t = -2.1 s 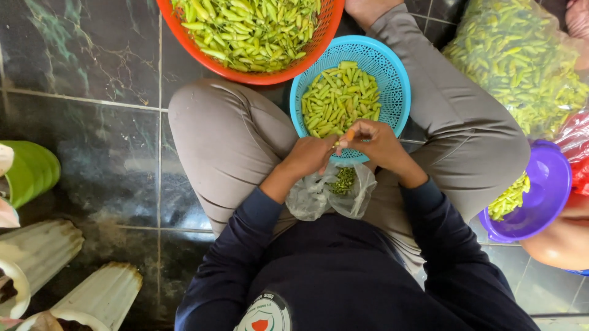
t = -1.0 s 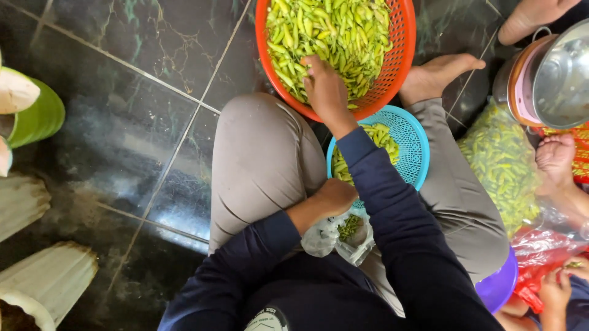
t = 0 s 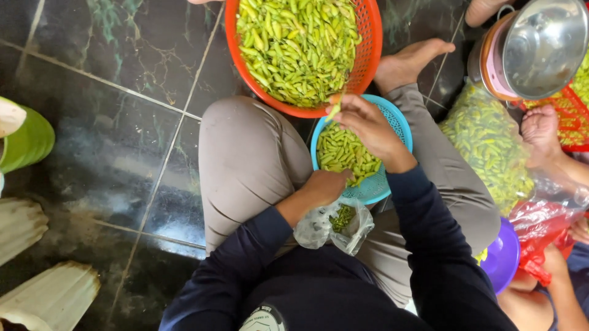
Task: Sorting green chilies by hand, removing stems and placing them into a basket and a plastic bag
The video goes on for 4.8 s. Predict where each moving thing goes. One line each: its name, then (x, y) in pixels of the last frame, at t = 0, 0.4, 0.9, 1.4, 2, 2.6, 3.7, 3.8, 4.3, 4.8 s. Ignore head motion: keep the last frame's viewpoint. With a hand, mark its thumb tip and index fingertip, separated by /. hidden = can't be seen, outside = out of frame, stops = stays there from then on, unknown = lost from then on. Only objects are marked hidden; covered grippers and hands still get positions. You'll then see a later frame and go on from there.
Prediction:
green chili: (333, 111) (360, 171) (352, 179) (352, 183) hidden hidden hidden hidden hidden hidden
left hand: (345, 181)/(350, 172) (348, 181)/(352, 169) (345, 185)/(347, 170) (352, 184)/(351, 190) (344, 181)/(349, 162) (339, 184)/(349, 169) (343, 183)/(348, 173) (343, 184)/(347, 176) (345, 183)/(346, 192) (343, 191)/(342, 190)
right hand: (335, 117)/(332, 100) (371, 168)/(368, 160) (364, 180)/(363, 175) (361, 182)/(361, 179) (363, 175)/(363, 163) (301, 84)/(294, 78) (352, 182)/(356, 177) (352, 183)/(356, 180) (356, 202)/(350, 191) (321, 64)/(318, 55)

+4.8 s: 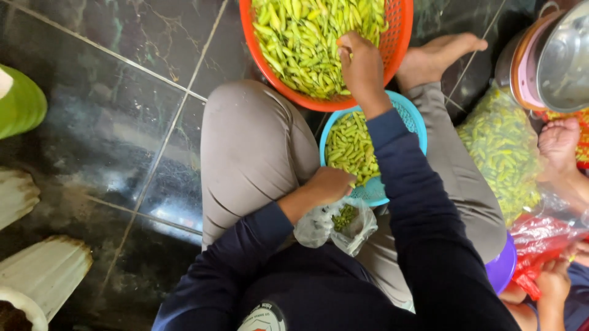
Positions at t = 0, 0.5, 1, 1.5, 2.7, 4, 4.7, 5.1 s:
green chili: hidden (356, 96) (363, 177) (359, 182) hidden hidden hidden hidden
left hand: (347, 191)/(345, 190) (347, 182)/(356, 175) (352, 179)/(361, 168) (352, 182)/(355, 170) (349, 178)/(352, 164) (351, 182)/(360, 167) (348, 185)/(355, 185) (348, 188)/(351, 189)
right hand: (343, 55)/(342, 44) (361, 96)/(366, 87) (375, 179)/(380, 173) (369, 184)/(372, 181) (329, 61)/(329, 46) (363, 188)/(367, 180) (364, 115)/(364, 103) (340, 46)/(346, 42)

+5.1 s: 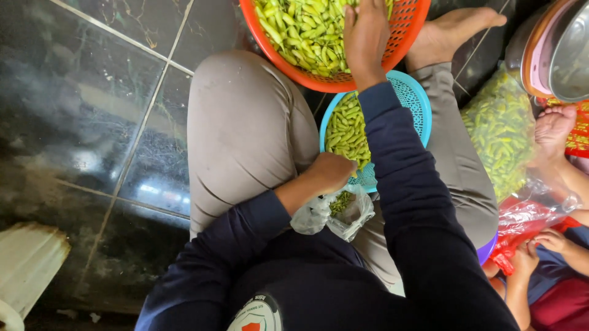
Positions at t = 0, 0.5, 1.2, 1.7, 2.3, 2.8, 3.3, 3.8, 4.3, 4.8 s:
green chili: hidden hidden (363, 168) (359, 167) (354, 173) (350, 174) hidden hidden hidden hidden
left hand: (344, 171)/(346, 172) (345, 170)/(350, 169) (348, 164)/(355, 149) (351, 165)/(358, 149) (349, 169)/(355, 155) (349, 170)/(357, 159) (353, 169)/(356, 155) (351, 167)/(354, 155) (349, 169)/(359, 143) (350, 168)/(358, 151)
right hand: (349, 8)/(357, 3) (361, 29)/(370, 19) (380, 177)/(382, 169) (374, 176)/(374, 160) (367, 178)/(367, 173) (373, 188)/(380, 184) (378, 100)/(383, 89) (346, 8)/outside (337, 38)/(345, 9) (381, 133)/(379, 125)

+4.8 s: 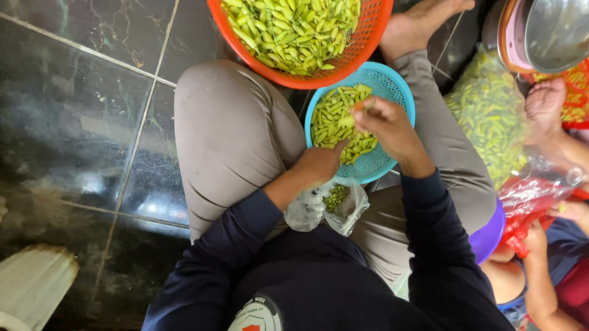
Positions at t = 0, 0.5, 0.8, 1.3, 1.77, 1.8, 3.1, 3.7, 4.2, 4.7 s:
green chili: (347, 120) (346, 157) (344, 158) (344, 164) (343, 167) (343, 167) (345, 166) (341, 167) (343, 169) (339, 164)
left hand: (337, 157)/(343, 139) (340, 160)/(349, 141) (337, 160)/(343, 140) (339, 167)/(344, 141) (336, 169)/(344, 144) (336, 169)/(344, 144) (337, 166)/(343, 138) (336, 169)/(343, 147) (340, 170)/(342, 181) (334, 163)/(342, 153)
right hand: (354, 112)/(352, 106) (352, 159)/(355, 151) (353, 161)/(357, 152) (353, 163)/(357, 156) (354, 163)/(359, 155) (354, 163)/(360, 156) (358, 162)/(363, 158) (352, 161)/(354, 158) (355, 165)/(363, 161) (364, 192)/(366, 183)

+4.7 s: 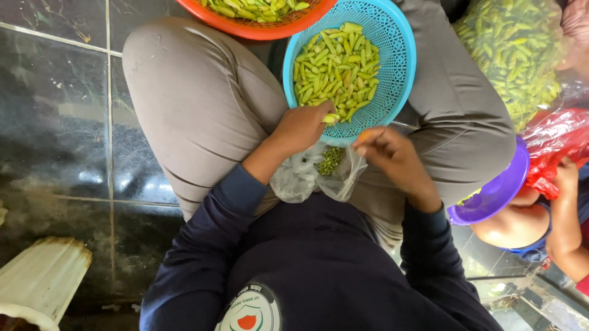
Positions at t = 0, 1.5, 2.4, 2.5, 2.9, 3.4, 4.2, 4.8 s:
green chili: hidden (320, 29) (327, 111) (330, 116) (329, 126) (330, 132) (332, 123) (333, 116)
left hand: (324, 119)/(333, 105) (325, 123)/(332, 108) (327, 123)/(324, 114) (326, 121)/(325, 110) (328, 125)/(331, 114) (331, 133)/(332, 125) (326, 118)/(333, 90) (328, 124)/(336, 101)
right hand: (357, 149)/(359, 138) (331, 26)/(328, 3) (332, 117)/(332, 106) (336, 121)/(336, 111) (334, 129)/(336, 119) (331, 141)/(333, 137) (354, 154)/(356, 137) (342, 115)/(345, 108)

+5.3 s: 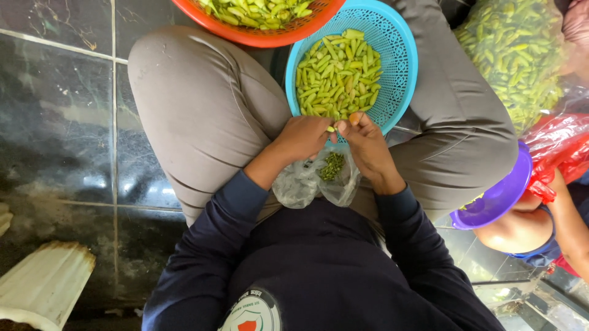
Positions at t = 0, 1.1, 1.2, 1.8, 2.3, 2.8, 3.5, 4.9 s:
green chili: hidden hidden hidden outside outside (332, 114) (329, 126) (331, 140)
left hand: (327, 128)/(332, 120) (327, 127)/(336, 115) (329, 127)/(335, 118) (330, 126)/(334, 120) (328, 126)/(336, 118) (333, 121)/(336, 121) (330, 127)/(333, 125) (329, 142)/(327, 147)
right hand: (340, 125)/(353, 127) outside outside outside outside (341, 113)/(341, 102) (334, 125)/(334, 116) (336, 143)/(339, 136)

